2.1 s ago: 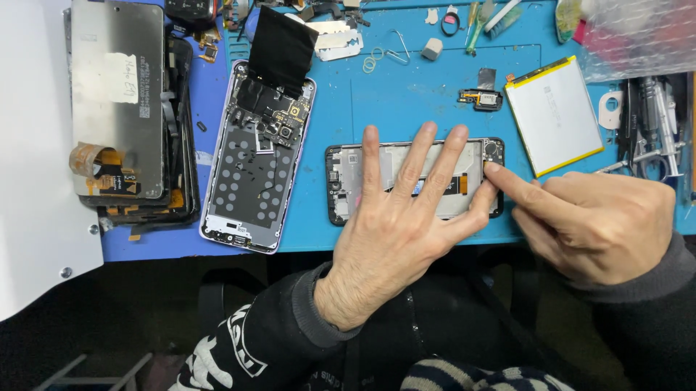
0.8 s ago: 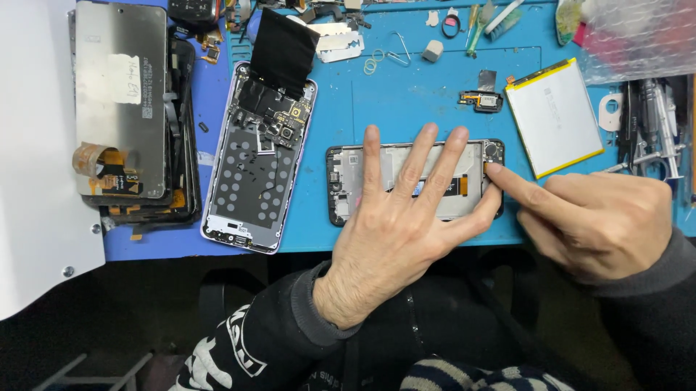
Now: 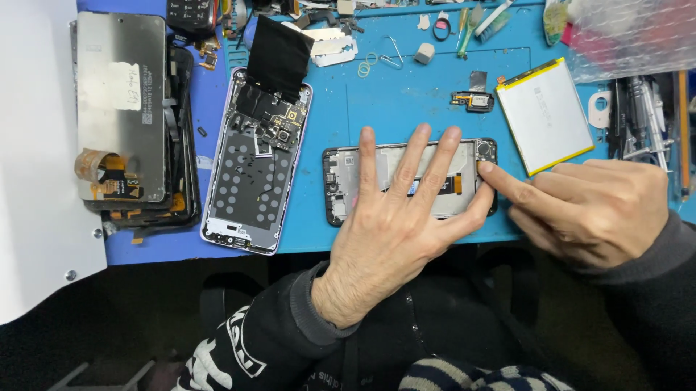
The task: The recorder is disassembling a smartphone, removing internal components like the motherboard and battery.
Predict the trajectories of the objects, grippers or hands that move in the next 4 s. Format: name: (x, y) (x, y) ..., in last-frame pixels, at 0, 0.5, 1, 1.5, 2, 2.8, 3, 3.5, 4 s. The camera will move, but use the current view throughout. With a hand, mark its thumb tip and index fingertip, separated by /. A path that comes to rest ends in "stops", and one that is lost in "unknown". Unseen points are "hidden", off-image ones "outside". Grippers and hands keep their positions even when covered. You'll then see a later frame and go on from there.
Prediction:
left hand: (453, 216)/(489, 184) (454, 213)/(490, 180) (455, 209)/(494, 154) (456, 197)/(489, 150) (466, 192)/(489, 150) (467, 197)/(487, 150) (467, 202)/(475, 162) (457, 200)/(491, 142) (374, 262)/(374, 249)
right hand: (519, 211)/(480, 167) (522, 205)/(497, 166) (533, 197)/(501, 158) (522, 191)/(495, 149) (523, 192)/(498, 146) (526, 189)/(500, 142) (525, 188)/(502, 140) (533, 185)/(509, 146) (532, 160)/(522, 126)

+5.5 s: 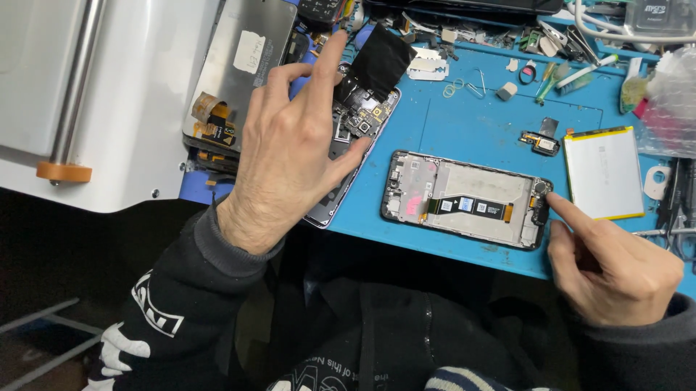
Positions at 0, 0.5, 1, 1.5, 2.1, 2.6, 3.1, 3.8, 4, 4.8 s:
phone motherboard with black film: (361, 104) (358, 98) (339, 64) (320, 98) (324, 99) (403, 162) (426, 156) (436, 146) (446, 141) (442, 210)
left hand: (366, 142)/(341, 39) (356, 129)/(328, 36) (314, 88)/(313, 88) (282, 73)/(290, 69) (285, 61)/(293, 63) (371, 114)/(378, 116) (383, 106)/(383, 114) (365, 77)/(382, 90) (375, 112)/(378, 109) (399, 219)/(393, 115)
right hand: (560, 221)/(558, 194) (559, 228)/(556, 197) (559, 225)/(555, 200) (561, 223)/(558, 196) (431, 175)/(428, 128) (418, 171)/(414, 123) (442, 167)/(442, 123) (450, 163)/(457, 116) (458, 160)/(467, 113) (480, 204)/(489, 193)

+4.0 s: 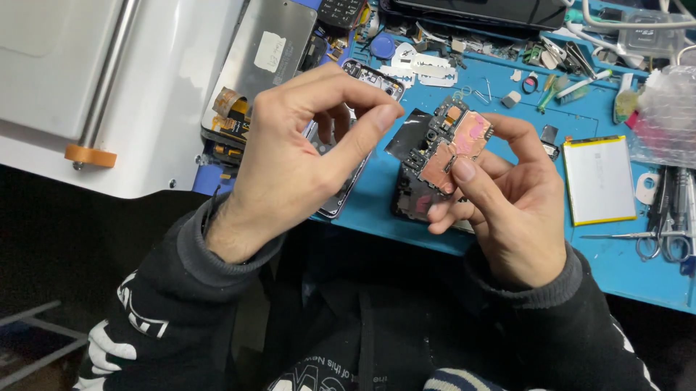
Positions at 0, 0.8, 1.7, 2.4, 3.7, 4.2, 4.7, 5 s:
phone motherboard with black film: (451, 147) (447, 213) (417, 185) (383, 163) (420, 195) stops
black flex cable with white labels: (472, 209) (472, 209) (472, 209) (464, 212) (508, 235) (498, 238) (491, 238) (485, 237)
left hand: (387, 117)/(390, 113) (410, 219)/(407, 120) (402, 242)/(427, 176) (372, 208)/(396, 140) (404, 240)/(436, 173) (410, 238)/(446, 154) (413, 227)/(449, 152) (415, 225)/(451, 156)
right hand: (463, 166)/(472, 120) (483, 209)/(493, 199) (476, 215)/(482, 199) (437, 231)/(451, 206) (490, 226)/(497, 211) (490, 232)/(492, 214) (484, 231)/(487, 213) (470, 241)/(484, 215)

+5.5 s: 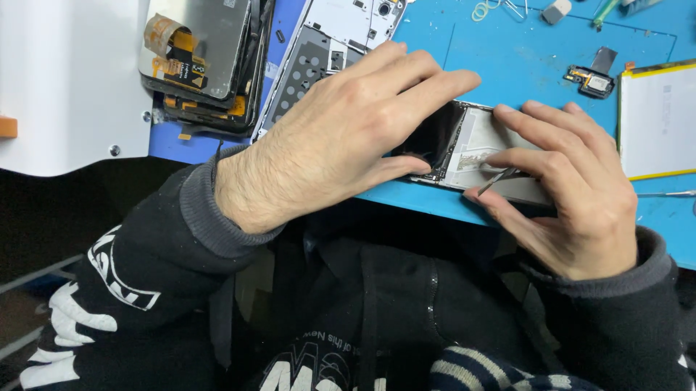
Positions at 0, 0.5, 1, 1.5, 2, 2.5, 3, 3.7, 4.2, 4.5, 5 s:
left hand: (419, 174)/(477, 76) (417, 162)/(475, 82) (417, 167)/(476, 77) (414, 176)/(456, 81) (415, 180)/(469, 82) (416, 177)/(462, 97) (405, 142)/(444, 70) (406, 162)/(450, 102) (405, 162)/(448, 107) (403, 166)/(451, 116) (414, 159)/(462, 97)

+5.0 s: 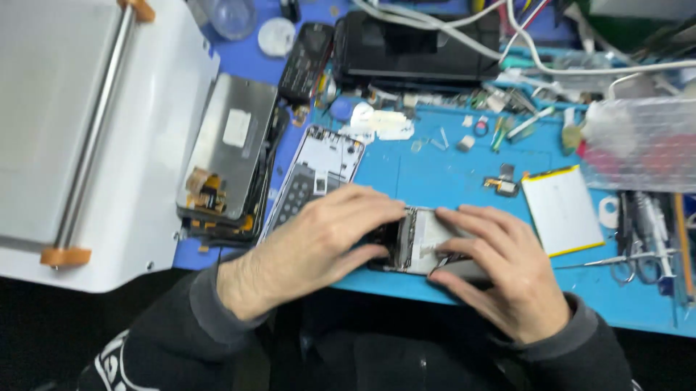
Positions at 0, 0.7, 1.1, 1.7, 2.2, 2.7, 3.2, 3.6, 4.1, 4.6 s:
black flex cable with white labels: (448, 258) (454, 259) (453, 255) (451, 248) (453, 244) (438, 243) (435, 246) (434, 247) (436, 248) (440, 248)
left hand: (380, 260)/(405, 214) (391, 267)/(408, 214) (392, 270)/(404, 218) (383, 268)/(396, 214) (378, 268)/(380, 191) (376, 267)/(372, 194) (373, 268)/(368, 201) (374, 268)/(367, 197) (374, 265)/(372, 200) (385, 269)/(377, 203)

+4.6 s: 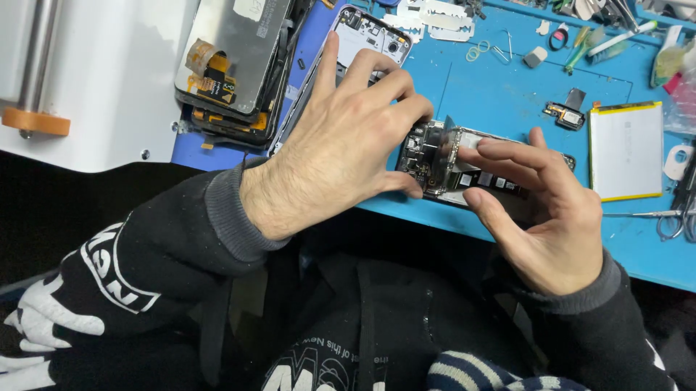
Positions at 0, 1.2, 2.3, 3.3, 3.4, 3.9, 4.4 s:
black flex cable with white labels: (486, 180) hidden (475, 181) (467, 182) stops
left hand: (412, 197)/(419, 115) (400, 249)/(448, 184) (382, 232)/(405, 149) (390, 218)/(404, 160) (388, 214)/(405, 161) (396, 197)/(407, 159) (409, 192)/(430, 111)
right hand: (471, 197)/(490, 149) (472, 197)/(497, 165) (466, 201)/(469, 173) (468, 213)/(474, 186) (468, 214)/(476, 185) stops

